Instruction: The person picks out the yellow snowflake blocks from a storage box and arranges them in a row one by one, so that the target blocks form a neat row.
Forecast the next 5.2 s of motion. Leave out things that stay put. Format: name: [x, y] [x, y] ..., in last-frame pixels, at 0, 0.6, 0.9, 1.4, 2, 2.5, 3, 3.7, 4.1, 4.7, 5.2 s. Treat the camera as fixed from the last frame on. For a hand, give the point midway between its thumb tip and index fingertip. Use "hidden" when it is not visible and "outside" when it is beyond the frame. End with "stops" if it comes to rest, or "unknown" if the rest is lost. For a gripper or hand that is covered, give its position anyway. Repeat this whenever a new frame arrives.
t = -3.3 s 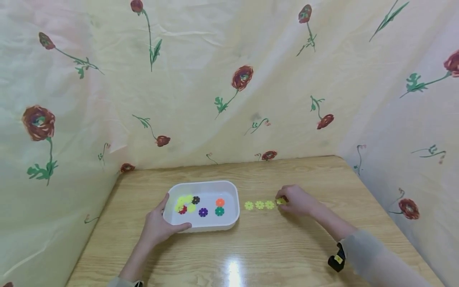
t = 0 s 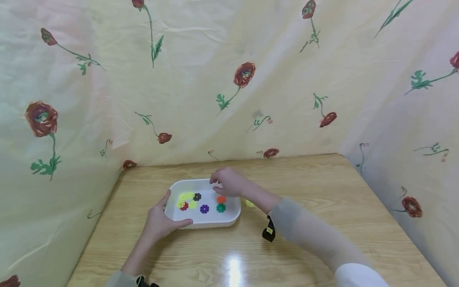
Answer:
yellow snowflake block: [193, 205] [193, 205] [192, 207] [195, 208] [197, 208] [212, 199] [242, 191] [254, 189] [262, 191] [265, 191] [270, 191]
right hand: [219, 187] [204, 195] [200, 208] [202, 211] [204, 212] [217, 203] [248, 194] [260, 193] [267, 195] [270, 194] [275, 194]

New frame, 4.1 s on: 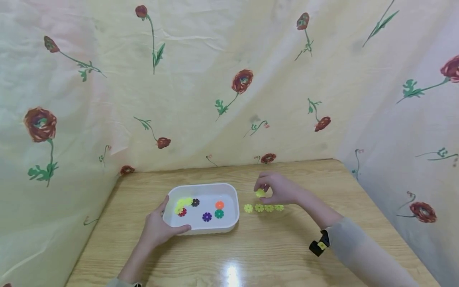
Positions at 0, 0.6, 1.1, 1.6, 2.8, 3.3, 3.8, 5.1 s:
yellow snowflake block: [260, 193] [263, 193] [268, 193] [272, 194] [281, 198] [286, 200] stops
right hand: [265, 197] [268, 196] [273, 196] [277, 197] [286, 200] [291, 202] stops

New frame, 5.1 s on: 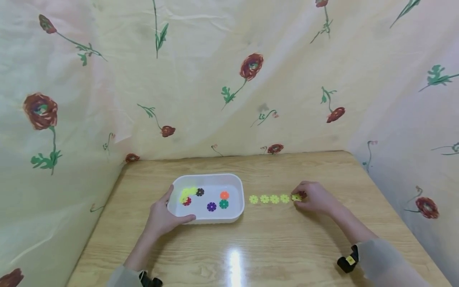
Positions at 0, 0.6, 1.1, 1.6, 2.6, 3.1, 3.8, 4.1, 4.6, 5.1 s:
right hand: [301, 199] [302, 201] [301, 198] [283, 172] [233, 166] [219, 171] [199, 190] [194, 197] [196, 205] [198, 205]

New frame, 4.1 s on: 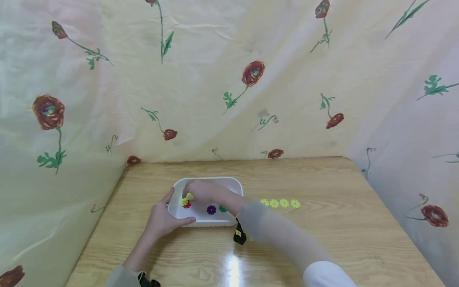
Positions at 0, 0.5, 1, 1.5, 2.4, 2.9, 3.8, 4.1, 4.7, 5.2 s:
yellow snowflake block: [184, 202] [187, 204] [189, 204] [193, 204] [234, 180] [262, 183] [283, 187] [292, 188] [306, 196] [307, 200]
right hand: [194, 200] [196, 207] [198, 208] [201, 207] [238, 184] [266, 185] [288, 189] [296, 190] [309, 197] [310, 202]

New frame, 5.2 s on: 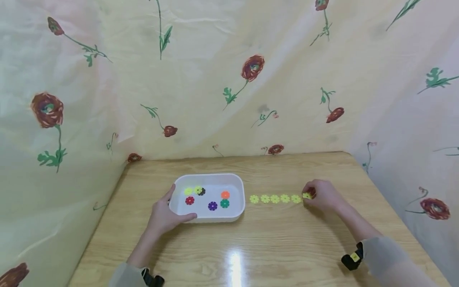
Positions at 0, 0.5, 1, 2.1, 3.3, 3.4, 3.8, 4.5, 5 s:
yellow snowflake block: [199, 190] [199, 190] [199, 190] [199, 190] [198, 193] [198, 194] [200, 195] [205, 190] [246, 171]
right hand: [311, 197] [312, 198] [311, 199] [246, 171] [204, 195] [204, 195] [206, 199] [212, 195] [250, 175]

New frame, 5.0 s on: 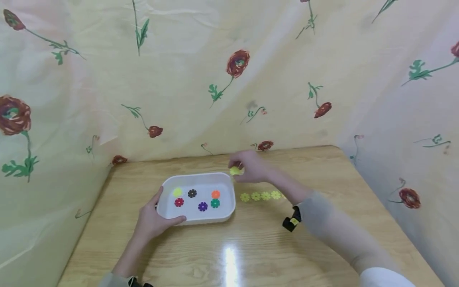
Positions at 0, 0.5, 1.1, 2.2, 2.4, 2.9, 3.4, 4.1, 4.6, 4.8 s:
yellow snowflake block: [235, 171] [258, 170] [271, 173] [293, 182] [297, 182] [303, 185] [307, 188] [307, 191] stops
right hand: [238, 174] [262, 172] [276, 174] [298, 183] [302, 184] [308, 187] [312, 189] [313, 193] stops

